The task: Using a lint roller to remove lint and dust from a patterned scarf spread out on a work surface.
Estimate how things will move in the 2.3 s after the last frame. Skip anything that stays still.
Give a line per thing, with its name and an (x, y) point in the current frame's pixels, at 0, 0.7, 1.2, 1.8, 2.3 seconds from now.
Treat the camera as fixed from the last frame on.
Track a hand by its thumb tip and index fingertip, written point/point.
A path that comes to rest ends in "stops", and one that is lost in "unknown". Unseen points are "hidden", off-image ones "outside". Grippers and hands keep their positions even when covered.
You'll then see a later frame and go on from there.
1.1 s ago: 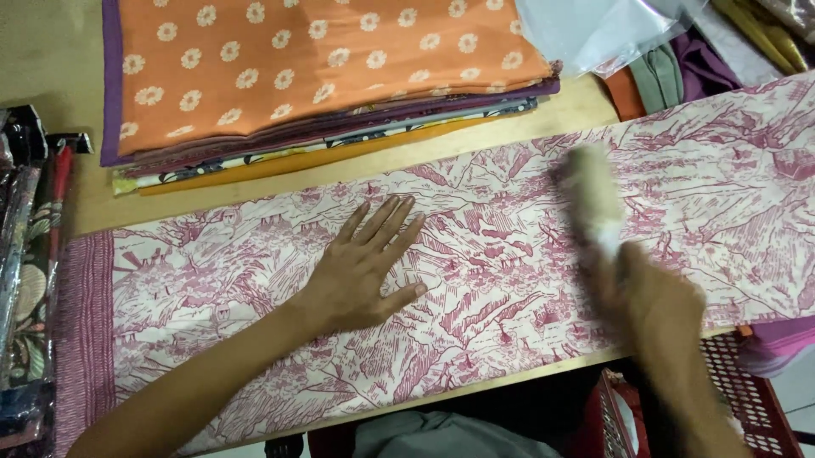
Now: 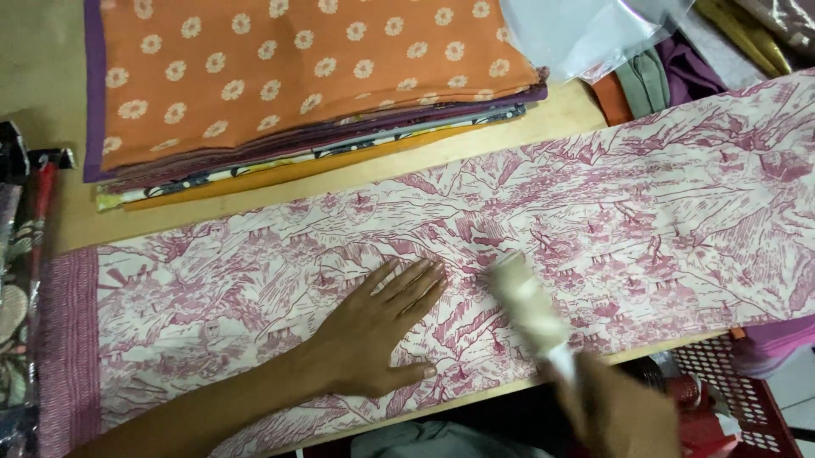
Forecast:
lint roller with white handle: (535, 313) (670, 259) (577, 330) (660, 306) (550, 359)
left hand: (436, 372)/(447, 280) (434, 382)/(452, 289) (442, 404)/(457, 296) stops
right hand: (547, 381)/(576, 383) (662, 306)/(686, 345) (591, 389)/(610, 389) (654, 365)/(680, 386) (562, 418)/(584, 415)

